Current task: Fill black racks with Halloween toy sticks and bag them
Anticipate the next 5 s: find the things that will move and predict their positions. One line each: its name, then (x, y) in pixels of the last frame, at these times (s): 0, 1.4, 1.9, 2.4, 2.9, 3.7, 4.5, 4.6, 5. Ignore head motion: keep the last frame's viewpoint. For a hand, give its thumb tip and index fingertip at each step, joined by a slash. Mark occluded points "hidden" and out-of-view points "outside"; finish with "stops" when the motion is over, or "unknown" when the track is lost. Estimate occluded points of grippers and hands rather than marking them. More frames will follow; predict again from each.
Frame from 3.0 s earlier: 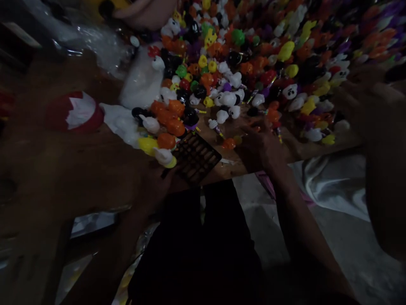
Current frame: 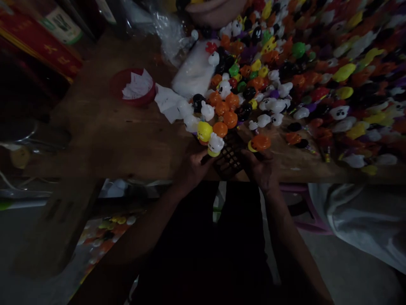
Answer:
black plastic grid rack: (228, 156) (220, 153) (234, 159) (234, 159) (234, 159) (234, 159) (229, 162) stops
orange pumpkin stick with yellow collar: hidden (231, 139) (222, 126) stops
orange pumpkin stick with black collar: (295, 140) (295, 140) (299, 144) (269, 144) (270, 133) (264, 149) (209, 139) (208, 138) (217, 139)
left hand: (217, 157)/(217, 152) (214, 157)/(217, 154) (243, 157)/(246, 119) (241, 140)/(246, 117) (232, 150)/(240, 141) (222, 167)/(222, 144) (208, 159)/(205, 150) (208, 158)/(203, 149) (212, 155)/(204, 140)

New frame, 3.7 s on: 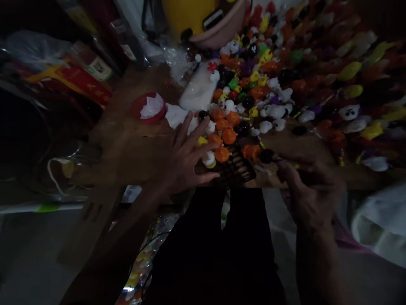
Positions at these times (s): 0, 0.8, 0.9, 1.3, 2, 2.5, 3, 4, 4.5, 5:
black plastic grid rack: (235, 165) (230, 168) (231, 168) (229, 169) (229, 168) (231, 167) (229, 175) hidden hidden (235, 164)
orange pumpkin stick with black collar: (257, 154) (201, 148) (200, 148) (210, 148) (224, 148) (226, 144) hidden hidden (224, 148) (224, 148)
red toy stick with green collar: hidden hidden hidden hidden hidden hidden hidden hidden (325, 98) (300, 85)
left hand: (221, 172)/(218, 151) (206, 165)/(204, 157) (207, 164)/(203, 157) (211, 162)/(203, 149) (214, 161)/(210, 152) (218, 166)/(211, 154) (217, 164)/(213, 153) (221, 170)/(208, 159) unknown
right hand: (274, 158)/(277, 156) (212, 152)/(207, 147) (206, 153)/(202, 151) (202, 151)/(198, 152) (212, 148)/(212, 144) (221, 146)/(212, 140) (220, 151)/(208, 153) (217, 148)/(215, 152) (304, 108)/(312, 112) (305, 86)/(308, 98)

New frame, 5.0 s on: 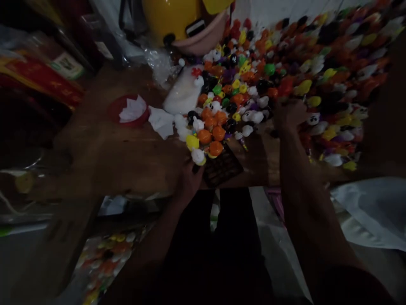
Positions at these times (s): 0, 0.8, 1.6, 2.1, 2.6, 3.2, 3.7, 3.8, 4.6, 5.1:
red toy stick with green collar: (273, 94) (232, 151) (240, 146) (228, 146) (222, 149) (222, 147) (221, 151) (221, 150) (220, 157) (220, 157)
left hand: (203, 164)/(202, 160) (217, 156)/(220, 143) (209, 151)/(210, 144) (207, 152)/(208, 142) (209, 155)/(209, 144) (216, 157)/(214, 150) (227, 156)/(221, 144) (225, 155)/(222, 145) (219, 157)/(217, 149) (221, 156)/(218, 148)
right hand: (277, 96)/(280, 105) (235, 164)/(232, 162) (240, 163)/(240, 163) (217, 156)/(217, 153) (215, 157)/(215, 157) (213, 158)/(212, 158) (214, 159)/(211, 162) (213, 160)/(212, 162) (296, 154)/(295, 155) (279, 137)/(275, 142)

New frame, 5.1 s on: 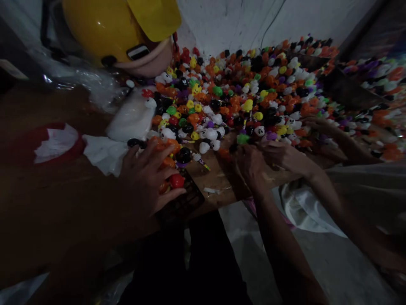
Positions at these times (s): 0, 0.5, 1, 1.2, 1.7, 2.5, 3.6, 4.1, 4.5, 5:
white ghost stick with purple collar: hidden hidden (218, 155) (207, 171) (176, 174) (153, 179) hidden hidden hidden hidden
left hand: (179, 182)/(175, 174) (182, 182)/(178, 176) (180, 191)/(174, 177) (176, 190)/(170, 177) (163, 192)/(162, 188) (160, 194)/(158, 181) (161, 188)/(157, 176) (159, 188)/(156, 180) (171, 183)/(170, 162) (174, 181)/(180, 173)
right hand: (238, 150)/(235, 154) (242, 127)/(243, 123) (227, 141)/(229, 146) (216, 166)/(220, 168) (191, 172)/(192, 168) (161, 182)/(151, 177) (158, 173)/(166, 177) (161, 174)/(166, 177) (217, 164)/(215, 168) (224, 170)/(224, 167)

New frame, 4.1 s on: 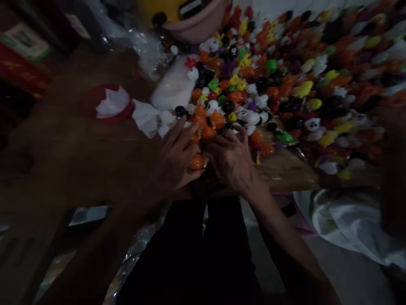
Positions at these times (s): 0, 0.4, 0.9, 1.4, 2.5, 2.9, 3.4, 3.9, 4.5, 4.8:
red toy stick with green collar: (220, 163) (220, 163) (215, 157) (209, 161) (215, 156) (215, 155) (214, 154) (214, 154) (217, 150) (219, 148)
orange toy stick with red collar: (260, 141) (260, 141) (259, 145) (234, 161) hidden hidden hidden hidden hidden hidden
orange toy stick with white collar: hidden hidden hidden hidden (297, 142) (290, 142) (260, 149) (250, 158) (248, 162) (237, 151)
left hand: (199, 163)/(198, 154) (218, 160)/(222, 138) (216, 159)/(224, 152) (206, 165)/(219, 150) (219, 158)/(228, 148) (218, 155)/(228, 146) (220, 156)/(227, 143) (219, 156)/(225, 147) (219, 152)/(226, 145) (219, 150)/(229, 143)
right hand: (205, 150)/(207, 154) (261, 152)/(255, 156) (261, 161)/(260, 157) (248, 172)/(244, 167) (248, 169)/(242, 158) (291, 156)/(291, 153) (257, 167)/(258, 167) (250, 169)/(249, 169) (232, 168)/(231, 170) (221, 158)/(219, 158)

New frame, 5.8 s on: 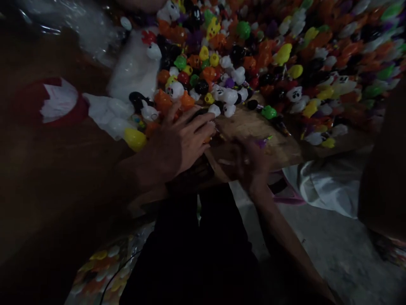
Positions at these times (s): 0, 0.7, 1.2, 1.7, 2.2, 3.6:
black plastic grid rack: (195, 174) (195, 174) (188, 161) (188, 159) (188, 158) hidden
orange toy stick with white collar: (207, 133) (208, 123) stops
orange pumpkin stick with purple collar: (257, 144) (217, 156) (193, 162) (179, 165) (163, 174) (164, 165)
white ghost stick with black collar: hidden hidden (240, 138) (240, 138) (240, 138) (228, 142)
left hand: (205, 142)/(217, 136) (148, 165)/(151, 162) (173, 175)/(175, 165) (171, 174)/(175, 172) (168, 179)/(173, 171) unknown
right hand: (233, 147)/(227, 139) (214, 169)/(213, 165) (176, 172)/(177, 173) (171, 173)/(172, 174) (172, 176)/(170, 174) (237, 151)/(233, 146)

